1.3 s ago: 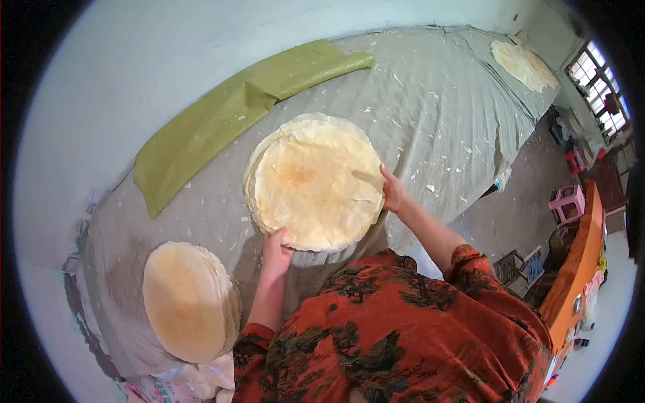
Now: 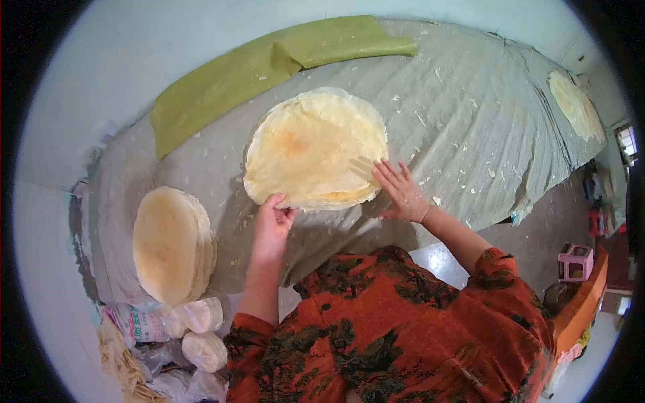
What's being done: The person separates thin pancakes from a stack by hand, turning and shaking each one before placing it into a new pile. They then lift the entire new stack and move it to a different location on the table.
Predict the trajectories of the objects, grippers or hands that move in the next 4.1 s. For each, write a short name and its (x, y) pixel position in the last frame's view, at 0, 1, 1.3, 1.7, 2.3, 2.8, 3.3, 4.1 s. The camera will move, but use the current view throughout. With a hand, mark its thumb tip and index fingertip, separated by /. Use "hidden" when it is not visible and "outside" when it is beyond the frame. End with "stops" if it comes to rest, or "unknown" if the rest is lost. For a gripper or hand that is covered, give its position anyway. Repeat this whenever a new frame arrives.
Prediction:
bunch of thin round pancakes: (313, 149) (159, 170) (90, 217) (167, 247) stops
few thin round pancakes: hidden (268, 163) (268, 163) (268, 163) (268, 163) (268, 163) (268, 163) (311, 147)
left hand: (281, 194)/(280, 192) (257, 232)/(262, 215) (138, 276)/(140, 253) (146, 293)/(148, 285) (150, 290)/(147, 284) (155, 289)/(149, 291) (164, 278)/(147, 271) (262, 217)/(260, 211)
right hand: (386, 217)/(376, 169) (91, 147)/(90, 123) unknown

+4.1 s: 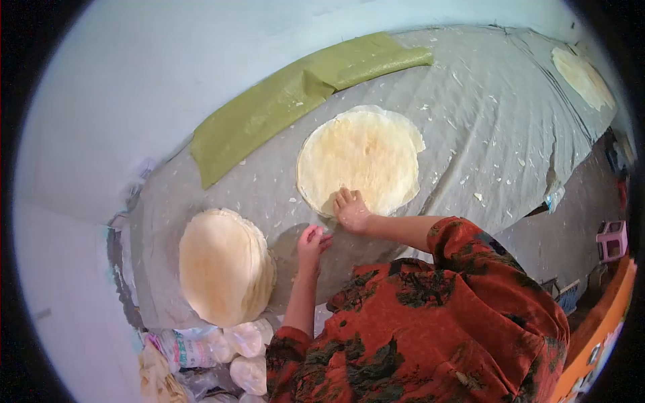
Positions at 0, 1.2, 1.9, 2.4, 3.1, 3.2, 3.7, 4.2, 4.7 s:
few thin round pancakes: (359, 161) (311, 39) (332, 159) (347, 115) (352, 140) (351, 135) (431, 87) (197, 132) (201, 285)
thin pancake with torn edge: hidden hidden hidden (365, 174) (360, 197) (362, 189) (333, 146) (127, 313) outside
left hand: (321, 231)/(318, 226) (326, 205)/(324, 206) (318, 199)/(320, 193) (348, 201)/(345, 187) (326, 184)/(322, 185) (325, 180)/(320, 182) (295, 137)/(294, 132) (92, 358)/(87, 348) outside
right hand: (343, 215)/(340, 200) (318, 30)/(318, 28) (333, 207)/(333, 200) (350, 85)/(354, 87) (366, 176)/(366, 177) (371, 160)/(373, 159) (458, 41)/(465, 44) (172, 101)/(179, 97) (242, 297)/(239, 296)

